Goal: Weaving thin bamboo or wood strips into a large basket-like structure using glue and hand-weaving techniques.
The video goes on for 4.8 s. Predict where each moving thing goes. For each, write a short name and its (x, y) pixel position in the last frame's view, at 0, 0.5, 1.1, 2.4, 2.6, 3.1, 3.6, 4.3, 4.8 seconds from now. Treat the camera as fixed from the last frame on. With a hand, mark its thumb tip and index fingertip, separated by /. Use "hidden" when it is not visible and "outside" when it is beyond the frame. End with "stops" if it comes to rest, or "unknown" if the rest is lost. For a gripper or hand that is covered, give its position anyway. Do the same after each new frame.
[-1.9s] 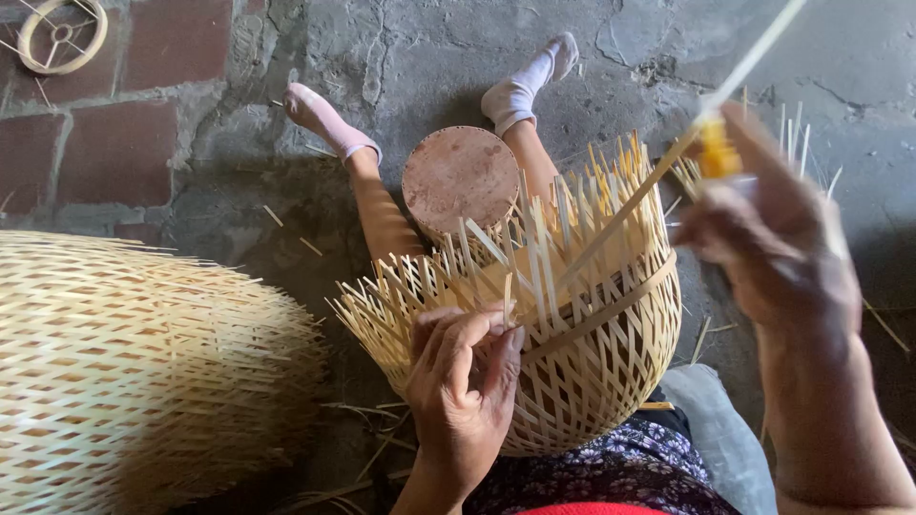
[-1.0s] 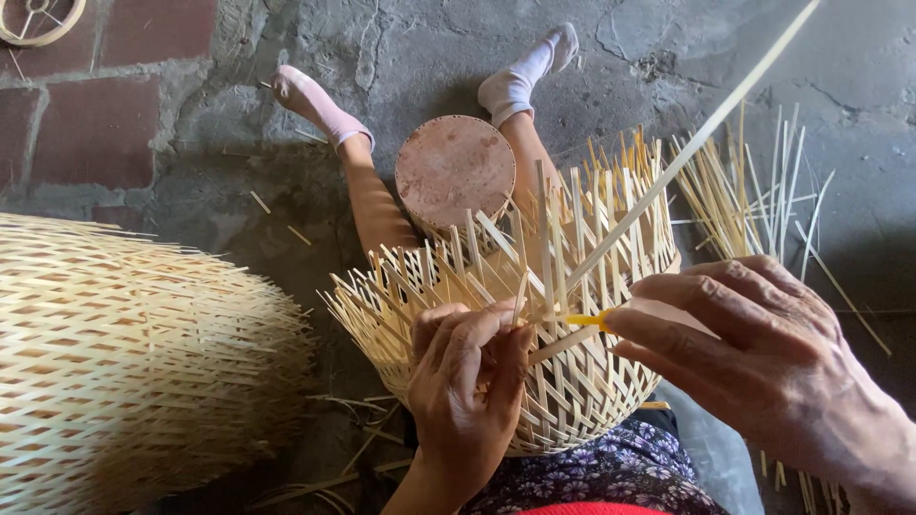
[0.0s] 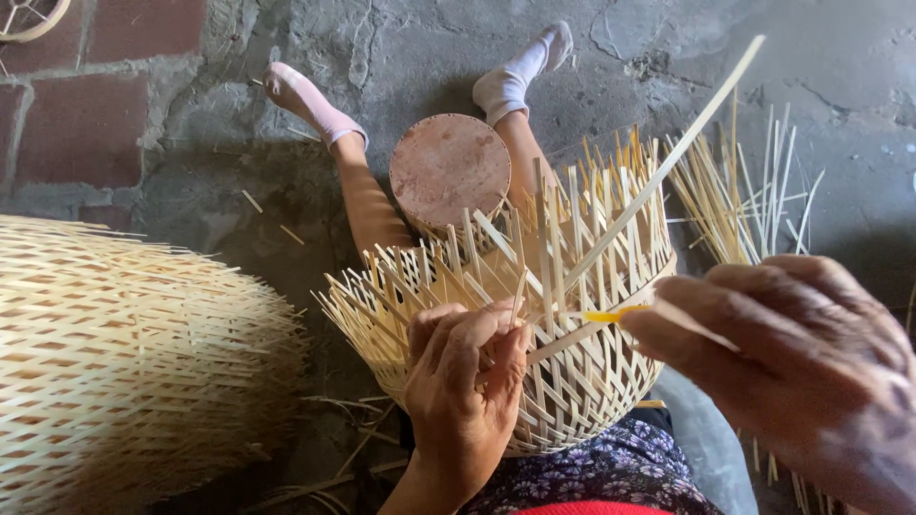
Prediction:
unfinished woven bamboo basket: (521, 318) (526, 317) (530, 319) (552, 314) (557, 307) (538, 282) (528, 310) (511, 346) (511, 345)
small glue bottle with yellow nozzle: (670, 318) (664, 316) (694, 255) (702, 320) (707, 331) (708, 358) hidden hidden hidden
long thin bamboo strip: (661, 175) (668, 163) (689, 187) (714, 232) (709, 241) (662, 208) (672, 235) (685, 248) (680, 241)
left hand: (527, 332)/(505, 316) (529, 334)/(500, 319) (518, 334)/(499, 316) (513, 328)/(492, 310) (512, 329)/(490, 309) (475, 322)/(444, 297) (493, 319)/(475, 308) (501, 334)/(483, 305) (498, 331)/(479, 305)
right hand: (678, 357)/(637, 315) (672, 346)/(627, 308) (625, 279)/(650, 228) (677, 311)/(703, 309) (677, 317)/(697, 313) (681, 344)/(716, 335) (715, 279)/(722, 282) (532, 301)/(523, 270) (525, 297)/(533, 277)

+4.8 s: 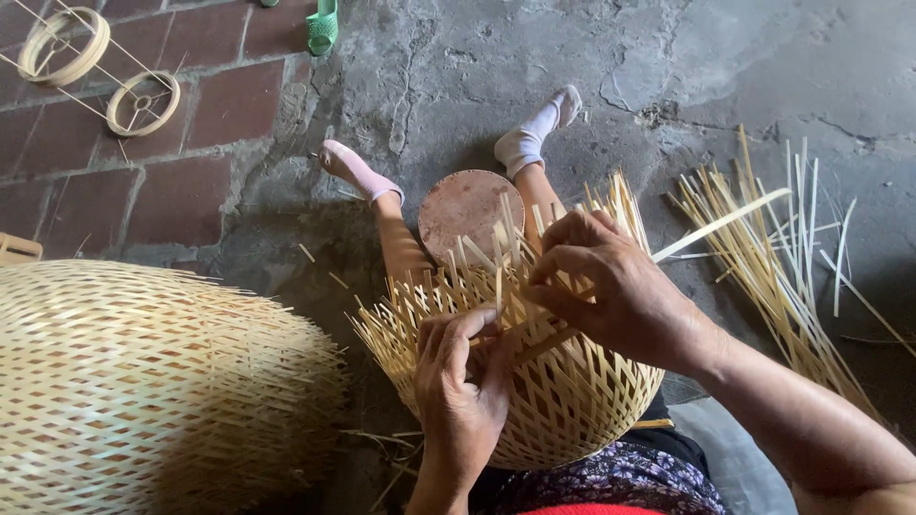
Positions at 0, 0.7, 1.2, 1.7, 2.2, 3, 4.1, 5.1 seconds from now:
unfinished woven bamboo basket: (522, 348) (526, 348) (516, 350) (515, 349) (523, 344) (531, 339) (529, 332) (531, 330)
long thin bamboo strip: (661, 255) (669, 252) (655, 262) (652, 261) (658, 255) (654, 254) (636, 270) (610, 285)
left hand: (513, 339)/(494, 314) (516, 343)/(495, 317) (515, 332)/(497, 319) (515, 334)/(496, 323) (509, 337)/(492, 320) (504, 334)/(494, 322) (485, 353)/(461, 339) (499, 351)/(491, 319)
right hand: (531, 305)/(538, 289) (525, 304)/(530, 298) (525, 301)/(514, 281) (518, 307)/(523, 289) (514, 310)/(521, 295) (519, 332)/(515, 318) (636, 288)/(639, 264) (611, 295)/(617, 280)

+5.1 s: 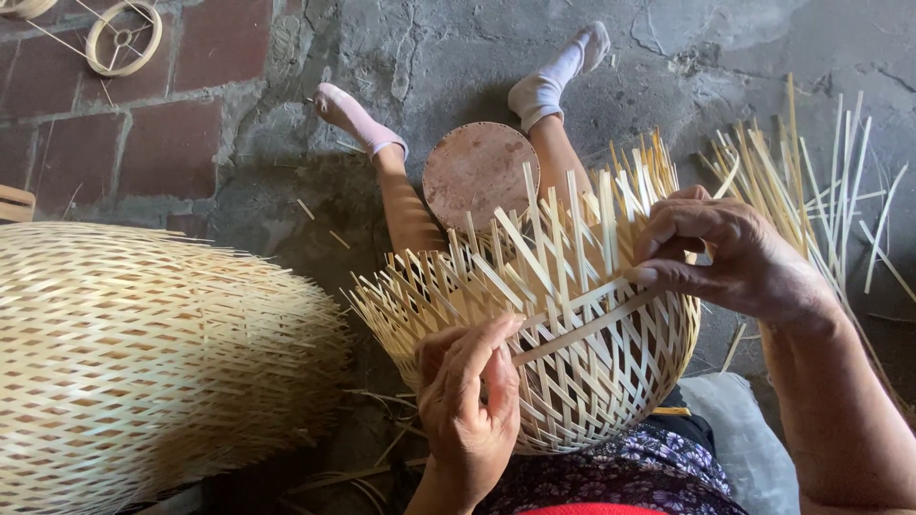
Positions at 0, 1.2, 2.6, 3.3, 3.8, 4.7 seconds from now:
unfinished woven bamboo basket: (544, 322) (565, 316) (561, 324) (569, 329) (567, 323) (566, 337)
long thin bamboo strip: (637, 275) (719, 239) (739, 214) (741, 227) (745, 225) (725, 239)
left hand: (508, 346)/(498, 316) (547, 320)/(534, 274) (549, 323)/(544, 297) (557, 328)/(559, 295) (561, 324)/(561, 299) (562, 345)/(522, 278)
right hand: (636, 282)/(645, 265) (676, 257)/(676, 224) (632, 271)/(632, 240) (590, 282)/(588, 260) (576, 287)/(572, 270) (573, 318)/(573, 304)

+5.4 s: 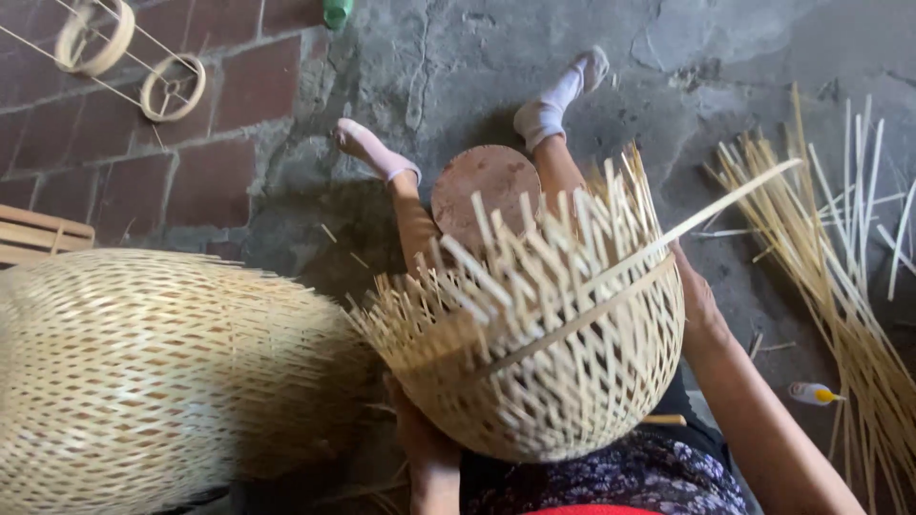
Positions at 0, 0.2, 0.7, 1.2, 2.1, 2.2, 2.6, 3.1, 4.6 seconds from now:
unfinished woven bamboo basket: (530, 329) (530, 335) (546, 326) (539, 313) (515, 327) (515, 327) (515, 334) (512, 330) (535, 324)
long thin bamboo strip: (651, 248) (666, 250) (697, 306) (636, 251) (668, 243) (698, 261) (702, 288) (700, 285) (774, 191)
left hand: (399, 400)/(393, 367) (410, 420)/(406, 391) (386, 414)/(386, 383) (380, 370)/(373, 358) (501, 348)/(484, 340) (502, 353)/(486, 340) (509, 351)/(489, 341) (507, 345)/(487, 345) (495, 350)/(477, 341)
right hand: (643, 282)/(661, 231) (692, 235)/(662, 244) (731, 247)/(688, 209) (695, 222)/(664, 197) (532, 294)/(544, 279) (540, 292)/(549, 280) (510, 335)/(520, 293) (553, 315)/(563, 310) (568, 303)/(564, 265)

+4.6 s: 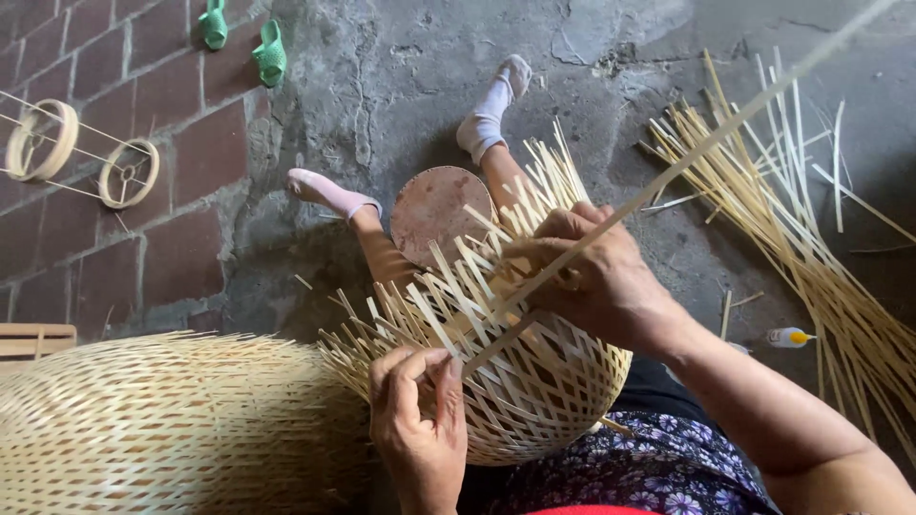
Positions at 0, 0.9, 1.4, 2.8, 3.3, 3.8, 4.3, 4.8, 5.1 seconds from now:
unfinished woven bamboo basket: (490, 329) (476, 327) (484, 318) (483, 347) (472, 359) (468, 358) (463, 358) (465, 358) (456, 369)
long thin bamboo strip: (673, 172) (641, 262) (558, 247) (592, 234) (601, 233) (585, 247) (573, 249) (567, 254) (560, 263)
left hand: (455, 360)/(436, 355) (459, 357)/(441, 351) (456, 352)/(438, 348) (466, 366)/(446, 357) (462, 362)/(443, 363) (469, 367)/(450, 364) (467, 362)/(447, 358) (468, 361)/(417, 347) (472, 371)/(405, 358)
right hand: (519, 304)/(509, 269) (565, 298)/(566, 297) (532, 263)/(541, 244) (484, 301)/(490, 293) (475, 324)/(466, 300) (472, 342)/(460, 319) (440, 333)/(446, 316) (436, 340)/(435, 325) (448, 379)/(444, 337)

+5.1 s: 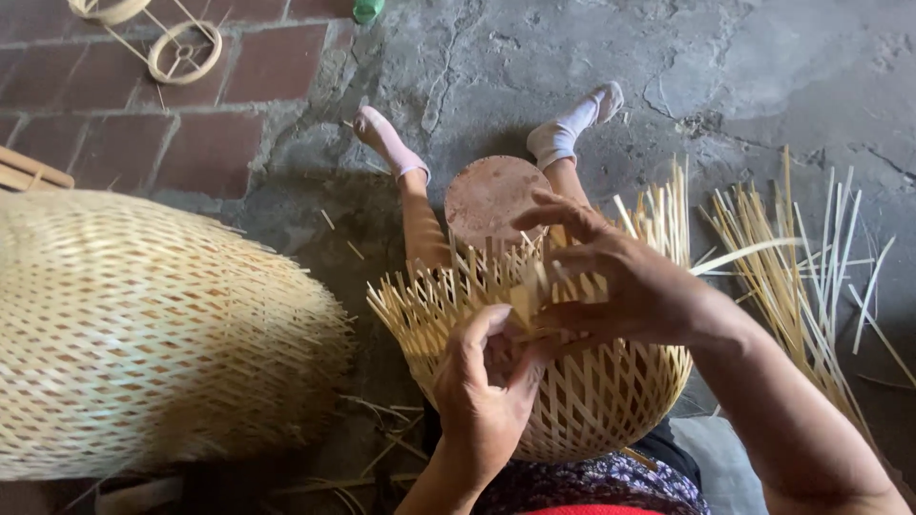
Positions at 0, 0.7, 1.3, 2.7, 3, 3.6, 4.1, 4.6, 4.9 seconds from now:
unfinished woven bamboo basket: (544, 336) (541, 324) (557, 309) (568, 331) (558, 305) (563, 309) (566, 313) (562, 312) (560, 318)
long thin bamboo strip: (694, 269) (634, 281) (683, 257) (747, 334) (718, 254) (749, 266) (752, 304) stops
left hand: (547, 346)/(502, 309) (513, 333)/(500, 317) (517, 329)/(505, 309) (376, 320)/(373, 300) (389, 297)/(394, 283) (521, 333)/(529, 306) (545, 336)/(539, 318) stops
right hand: (539, 341)/(538, 304) (613, 294)/(637, 227) (613, 357)/(619, 270) (759, 318)/(723, 267) (683, 314)/(707, 270) (670, 295)/(668, 249) (591, 301)/(591, 273) (588, 276)/(612, 226) (572, 296)/(582, 276)

